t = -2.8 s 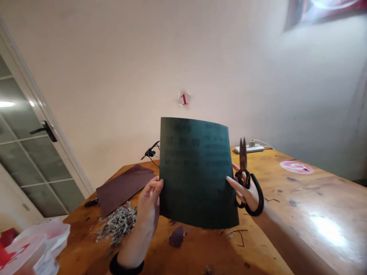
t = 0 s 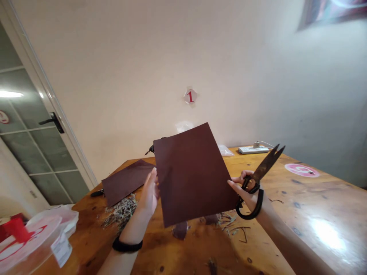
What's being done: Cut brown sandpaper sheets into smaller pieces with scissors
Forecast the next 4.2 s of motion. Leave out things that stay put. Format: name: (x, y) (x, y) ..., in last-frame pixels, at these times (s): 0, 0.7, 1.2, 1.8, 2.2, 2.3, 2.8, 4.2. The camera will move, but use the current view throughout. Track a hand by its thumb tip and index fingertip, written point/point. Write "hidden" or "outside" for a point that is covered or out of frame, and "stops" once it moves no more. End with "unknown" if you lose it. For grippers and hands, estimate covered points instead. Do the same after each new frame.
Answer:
brown sandpaper sheet with green backing: (192, 176) (178, 161) (184, 163) (193, 165) (194, 165) (194, 165) (193, 164) (183, 161)
black-handled scissors: (256, 180) (240, 183) (202, 161) (196, 161) (197, 161) (197, 161) (196, 170) (198, 207)
left hand: (158, 169)/(163, 170) (161, 173)/(163, 172) (171, 177)/(174, 179) (176, 180)/(179, 179) (176, 180)/(179, 178) (176, 180)/(179, 178) (175, 178)/(178, 178) (166, 174)/(167, 173)
right hand: (229, 179)/(242, 178) (222, 185)/(232, 175) (187, 155)/(189, 169) (184, 154)/(190, 172) (185, 154)/(192, 171) (186, 155)/(192, 172) (185, 164)/(191, 178) (186, 197)/(191, 212)

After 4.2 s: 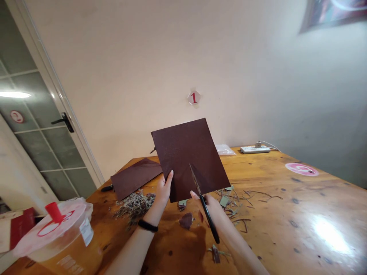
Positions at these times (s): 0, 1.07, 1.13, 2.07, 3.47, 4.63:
brown sandpaper sheet with green backing: (188, 159) (173, 153) (173, 153) hidden (196, 159) (187, 157)
black-handled scissors: (202, 200) (202, 210) (202, 210) (203, 210) (191, 198) (217, 184)
left hand: (173, 171)/(173, 169) (160, 168)/(161, 166) (160, 168)/(161, 165) unknown
right hand: (191, 191)/(196, 205) (190, 203)/(194, 217) (190, 204)/(194, 217) (188, 205)/(192, 209) (181, 195)/(185, 203) (205, 177)/(207, 188)

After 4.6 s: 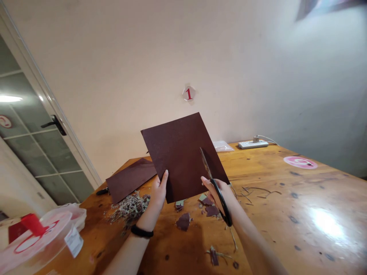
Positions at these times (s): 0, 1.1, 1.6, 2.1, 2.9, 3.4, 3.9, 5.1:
brown sandpaper sheet with green backing: (183, 157) (186, 158) (194, 160) (197, 161) (196, 161) (193, 160) (188, 160) hidden
black-handled scissors: (214, 183) (198, 172) (176, 157) (178, 158) (180, 160) (180, 170) (185, 194) (172, 179)
left hand: (167, 170)/(169, 169) (169, 172)/(172, 171) (174, 173)/(176, 171) (174, 175)/(178, 175) (174, 174)/(177, 172) (173, 173)/(176, 172) (170, 172)/(174, 170) unknown
right hand: (200, 177)/(204, 188) (185, 165)/(185, 176) (162, 152)/(167, 164) (164, 153)/(170, 164) (167, 157)/(173, 166) (167, 166)/(174, 177) (171, 188)/(179, 200) (156, 178)/(162, 182)

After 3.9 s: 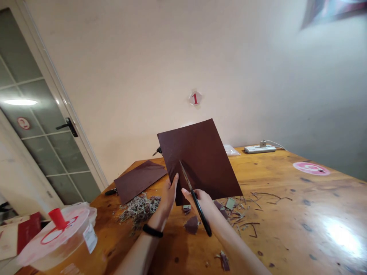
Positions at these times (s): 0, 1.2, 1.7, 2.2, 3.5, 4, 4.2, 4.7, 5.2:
brown sandpaper sheet with green backing: (197, 162) hidden hidden (207, 166) (196, 162) (191, 163) (190, 162) (211, 173) (214, 174)
black-handled scissors: (194, 196) (182, 180) (185, 187) (189, 187) (208, 175) (220, 170) (229, 168) (192, 184) (195, 179)
right hand: (180, 190)/(188, 201) (167, 179)/(172, 182) (173, 185)/(177, 189) (175, 185)/(179, 188) (198, 166)/(194, 176) (211, 160)/(204, 169) (224, 155)/(214, 164) (181, 182)/(182, 187) (182, 177)/(185, 185)

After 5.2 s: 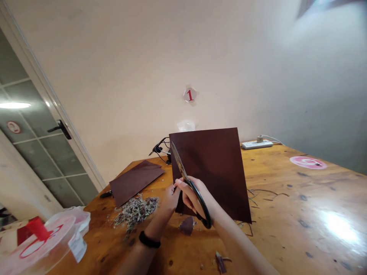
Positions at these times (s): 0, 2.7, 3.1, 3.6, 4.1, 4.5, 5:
brown sandpaper sheet with green backing: (209, 173) (168, 143) (182, 131) (183, 125) (183, 128) (185, 130) (185, 130)
black-handled scissors: (187, 181) (212, 201) (215, 197) stops
left hand: (184, 183)/(184, 187) (157, 151)/(158, 150) (163, 146)/(165, 146) (163, 146)/(165, 143) (164, 147)/(167, 149) (167, 147)/(165, 156) (168, 147)/(167, 155)
right hand: (171, 179)/(177, 187) (202, 202)/(205, 206) (203, 202)/(206, 202) (201, 204)/(211, 203) (200, 201)/(210, 203) stops

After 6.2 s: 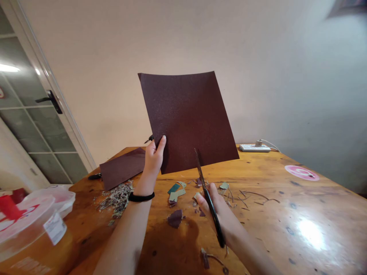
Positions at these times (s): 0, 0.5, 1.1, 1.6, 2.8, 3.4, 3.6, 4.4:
brown sandpaper sheet with green backing: (188, 121) (190, 122) (191, 121) (190, 122) (190, 124) (190, 125) (190, 127) (190, 134)
left hand: (165, 137)/(166, 139) (168, 138)/(168, 142) (167, 138)/(170, 136) (170, 140)/(172, 137) (171, 140)/(173, 136) (171, 141)/(174, 137) (172, 141)/(174, 138) (173, 143)/(174, 142)
right hand: (194, 195)/(204, 201) (197, 190)/(205, 198) stops

